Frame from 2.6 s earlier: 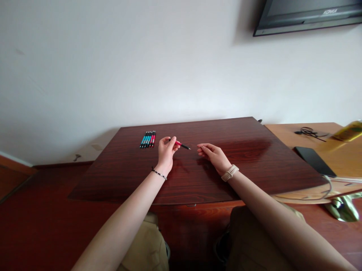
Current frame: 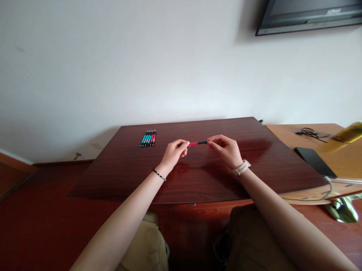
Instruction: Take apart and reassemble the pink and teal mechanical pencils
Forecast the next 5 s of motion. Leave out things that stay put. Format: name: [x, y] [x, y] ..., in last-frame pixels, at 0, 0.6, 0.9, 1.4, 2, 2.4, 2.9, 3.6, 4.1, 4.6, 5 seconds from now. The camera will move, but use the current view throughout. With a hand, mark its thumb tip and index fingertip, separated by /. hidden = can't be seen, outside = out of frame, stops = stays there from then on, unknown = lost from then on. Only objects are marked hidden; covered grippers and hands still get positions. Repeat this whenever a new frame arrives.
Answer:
pink mechanical pencil: [193, 144] [193, 143] [193, 145] [194, 143] [194, 143] [201, 146] [211, 140] [238, 135] stops
pink mechanical pencil (main barrel): [154, 139] [154, 139] [154, 139] [154, 139] [154, 139] [154, 139] [154, 139] [154, 139] [154, 139] [155, 137] [164, 139]
left hand: [190, 143]/[190, 147] [190, 146]/[189, 144] [189, 144]/[189, 147] [187, 144]/[186, 141] [187, 144]/[185, 142] [196, 152]/[193, 151] [202, 155]/[201, 156] [190, 148]/[190, 150] [155, 143]/[154, 142] [155, 143]/[152, 144] [158, 144]/[156, 146]
right hand: [209, 143]/[209, 142] [207, 145]/[207, 143] [207, 144]/[207, 143] [208, 143]/[208, 142] [206, 145]/[207, 144] [206, 145]/[204, 143] [210, 138]/[208, 138] [236, 135]/[238, 134] [236, 140]/[240, 134] [231, 140]/[233, 134] [229, 140]/[229, 135]

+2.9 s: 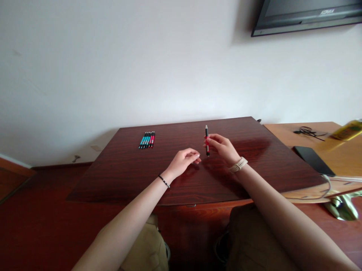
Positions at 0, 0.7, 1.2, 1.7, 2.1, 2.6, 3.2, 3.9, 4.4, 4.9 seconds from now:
pink mechanical pencil: [207, 141] [235, 135] stops
pink mechanical pencil (main barrel): [153, 139] [153, 139] [153, 139] [153, 139] [162, 141] [188, 142] [195, 146] stops
left hand: [200, 155]/[200, 157] [188, 149]/[188, 151] [153, 144]/[152, 143] [154, 145]/[151, 145] [156, 145]/[154, 148] [178, 147]/[178, 147] [182, 146]/[181, 146] [179, 145]/[177, 152] stops
right hand: [207, 138]/[206, 139] [234, 135]/[236, 134] [234, 140]/[239, 134] [229, 140]/[231, 134] [227, 140]/[228, 135] [208, 144]/[208, 139] [207, 141]/[209, 149] [204, 143]/[206, 153] [203, 147]/[204, 149] [203, 148]/[204, 149]

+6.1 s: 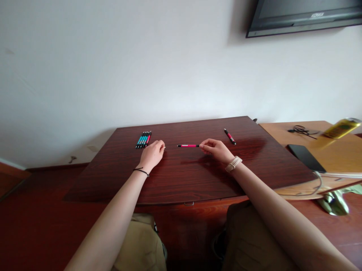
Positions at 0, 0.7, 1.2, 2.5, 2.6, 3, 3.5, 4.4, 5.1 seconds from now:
pink mechanical pencil (main barrel): [189, 146] [189, 146] [189, 147] [189, 147] [189, 147] [188, 147] [186, 148] [178, 149] [180, 151]
left hand: [163, 147]/[164, 149] [163, 149]/[166, 147] [179, 151]/[180, 149] [180, 145]/[179, 152] [182, 146]/[181, 150] [184, 148]/[181, 150] [183, 145]/[184, 152] [176, 142]/[174, 154] [181, 145]/[179, 149]
right hand: [200, 146]/[201, 148] [200, 146]/[202, 148] [199, 147]/[201, 148] [200, 147]/[201, 148] [200, 147]/[201, 148] [199, 147]/[200, 149] [199, 148]/[200, 149] [216, 145]/[216, 145] [197, 145]/[188, 151]

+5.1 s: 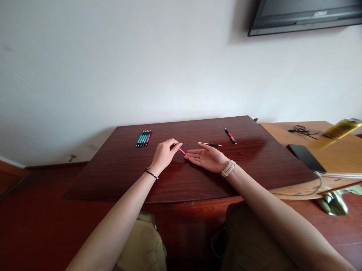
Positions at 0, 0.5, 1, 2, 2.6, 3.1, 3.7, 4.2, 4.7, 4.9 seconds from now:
pink mechanical pencil (main barrel): [180, 150] [174, 143] [169, 146] stops
left hand: [181, 144]/[180, 149] [173, 138]/[173, 142] [168, 143]/[169, 140] [171, 154]/[176, 153] [189, 155]/[190, 154] [212, 175]/[218, 167] [193, 155]/[196, 152] [186, 159]/[188, 156] [186, 156]/[186, 156] [188, 156]/[188, 156]
right hand: [198, 145]/[188, 150] [195, 150]/[192, 146] [199, 144]/[198, 144] [198, 145]/[197, 144] [192, 156]/[189, 150] [192, 160]/[187, 159] [190, 160]/[186, 160] [189, 160]/[187, 160] [189, 157]/[188, 157] [189, 156]/[189, 156]

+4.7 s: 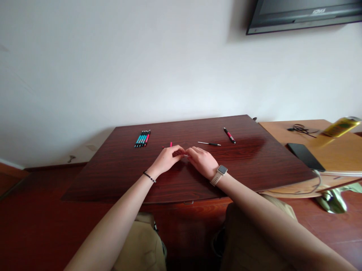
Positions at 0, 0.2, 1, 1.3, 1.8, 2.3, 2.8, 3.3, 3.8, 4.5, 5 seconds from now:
thin white inner tube: [206, 143] [206, 143] hidden hidden hidden hidden [204, 143] [192, 149] [188, 145] [195, 147] [194, 147]
black pencil grip with metal tip: [214, 144] [214, 144] [214, 144] [214, 144] [214, 144] [214, 144] [210, 144] [198, 147] [214, 143] hidden hidden
small white plastic piece: [186, 156] [186, 156] [191, 148] [186, 146] [185, 146] [185, 146] [185, 146] [185, 146] [185, 146] hidden hidden
left hand: [185, 156]/[185, 155] [186, 156]/[187, 155] [174, 147]/[177, 149] [176, 146]/[179, 149] [178, 148]/[179, 148] [176, 148]/[179, 145] [174, 147]/[176, 147] [186, 151]/[185, 153] [183, 150]/[180, 154] [191, 151]/[188, 155] [190, 151]/[188, 155]
right hand: [188, 157]/[187, 157] [188, 156]/[188, 156] [193, 148]/[192, 148] [188, 147]/[186, 146] [187, 147]/[185, 142] [195, 144]/[189, 139] [211, 144]/[207, 141] [197, 148]/[192, 144] [216, 143]/[212, 139] [204, 146]/[199, 141] [207, 145]/[205, 143]

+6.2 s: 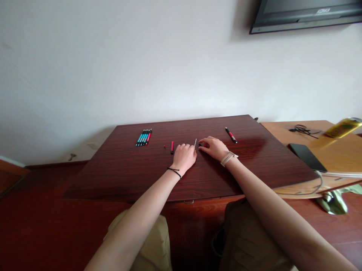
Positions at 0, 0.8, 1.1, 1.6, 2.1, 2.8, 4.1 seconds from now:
black pencil grip with metal tip: hidden hidden hidden [209, 143] [197, 147] [194, 146] [194, 150]
left hand: [194, 151]/[192, 153] [195, 151]/[192, 154] [192, 148]/[189, 153] [191, 149]/[188, 153] [194, 149]/[193, 153] [191, 143]/[187, 154] [190, 142]/[183, 156]
right hand: [200, 147]/[199, 144] [200, 145]/[201, 143] [214, 141]/[209, 138] [209, 142]/[208, 139] [198, 145]/[199, 152] [196, 146]/[197, 153] [193, 152]/[191, 149]

